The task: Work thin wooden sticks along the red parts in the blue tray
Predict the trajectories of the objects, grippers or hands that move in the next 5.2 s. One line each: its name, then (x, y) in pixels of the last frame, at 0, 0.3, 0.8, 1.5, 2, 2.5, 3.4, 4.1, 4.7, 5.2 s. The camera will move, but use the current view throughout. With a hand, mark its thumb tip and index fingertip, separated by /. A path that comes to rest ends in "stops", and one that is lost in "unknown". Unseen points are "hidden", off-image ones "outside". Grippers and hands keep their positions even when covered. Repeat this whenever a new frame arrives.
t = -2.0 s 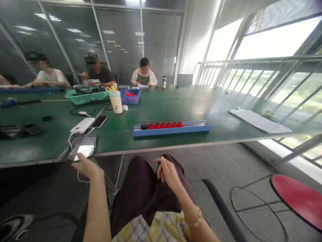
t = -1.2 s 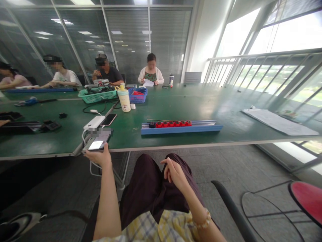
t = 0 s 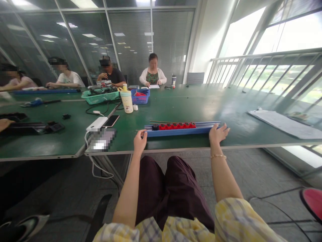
long blue tray with red parts: (180, 130) (180, 130) (175, 133) (172, 132) (170, 128) stops
left hand: (146, 133)/(146, 131) (144, 136)/(146, 132) (133, 133)/(135, 132) (132, 131)/(133, 129) (132, 127)/(134, 126) stops
right hand: (217, 125)/(225, 125) (220, 125)/(227, 125) (225, 127)/(221, 127) (222, 125)/(219, 126) (212, 117)/(212, 116) (184, 122)/(181, 123) (174, 120)/(173, 119) (173, 121)/(173, 119) stops

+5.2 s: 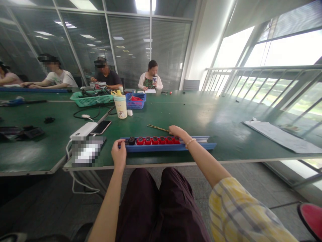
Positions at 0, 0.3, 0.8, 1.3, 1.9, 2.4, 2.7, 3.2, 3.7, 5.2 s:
thin wooden stick: (171, 131) (171, 130) (173, 123) (172, 128) (172, 134) (174, 135) (172, 136) (173, 137) (173, 137) (178, 134)
thin wooden stick: (171, 132) (170, 131) (174, 124) (172, 130) (173, 135) (174, 136) (172, 137) (173, 138) (173, 138) (170, 138)
left hand: (123, 142)/(125, 141) (123, 142)/(125, 141) (122, 143)/(124, 142) (122, 141)/(120, 139) (132, 137)/(132, 133) (133, 140)/(134, 136) (133, 140)/(136, 137) (135, 141)/(139, 139) stops
right hand: (171, 133)/(172, 133) (171, 131)/(171, 131) (173, 125)/(169, 124) (177, 133)/(171, 129) (174, 136)/(170, 132) (173, 137)/(171, 136) (171, 137)/(171, 138) (171, 137)/(172, 139) (172, 137)/(173, 140) (181, 135)/(177, 135)

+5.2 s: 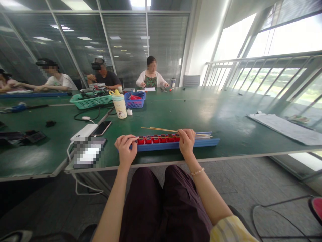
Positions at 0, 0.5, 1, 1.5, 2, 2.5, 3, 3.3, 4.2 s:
thin wooden stick: (177, 132) (178, 130) (184, 128) (181, 131) (172, 133) (175, 132) (172, 130) (170, 132) (166, 130)
left hand: (134, 141)/(138, 140) (140, 141)/(138, 140) (138, 140)/(137, 140) (139, 140)/(139, 139) (137, 140)/(135, 135) (136, 140)/(134, 133) (136, 141)/(135, 134) (136, 141)/(138, 138) (136, 142)/(138, 137)
right hand: (180, 133)/(176, 133) (180, 131)/(176, 131) (186, 130)/(183, 128) (179, 132)/(176, 131) (172, 134)/(168, 133) (172, 134)/(171, 133) (173, 130)/(172, 133) (171, 132)/(170, 134) (168, 131)/(162, 131)

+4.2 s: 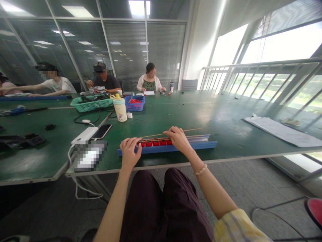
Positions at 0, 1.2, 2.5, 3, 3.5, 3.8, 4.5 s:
thin wooden stick: (168, 133) (170, 138) (171, 136) (172, 136) stops
right hand: (169, 134)/(164, 134) (175, 137)/(170, 138) (204, 135)/(199, 132) (204, 135)/(199, 133) stops

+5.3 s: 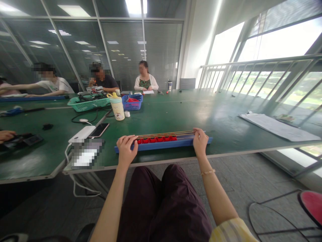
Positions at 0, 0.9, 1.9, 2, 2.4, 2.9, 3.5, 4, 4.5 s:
thin wooden stick: (167, 133) (167, 131) (167, 133) (171, 128) (175, 129) (177, 131) (173, 129) stops

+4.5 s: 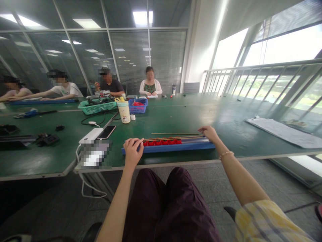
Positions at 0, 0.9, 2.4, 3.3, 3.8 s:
right hand: (204, 133)/(198, 132) (195, 132)/(195, 135) (200, 130)/(200, 134) (197, 130)/(199, 133) (199, 133)/(198, 133)

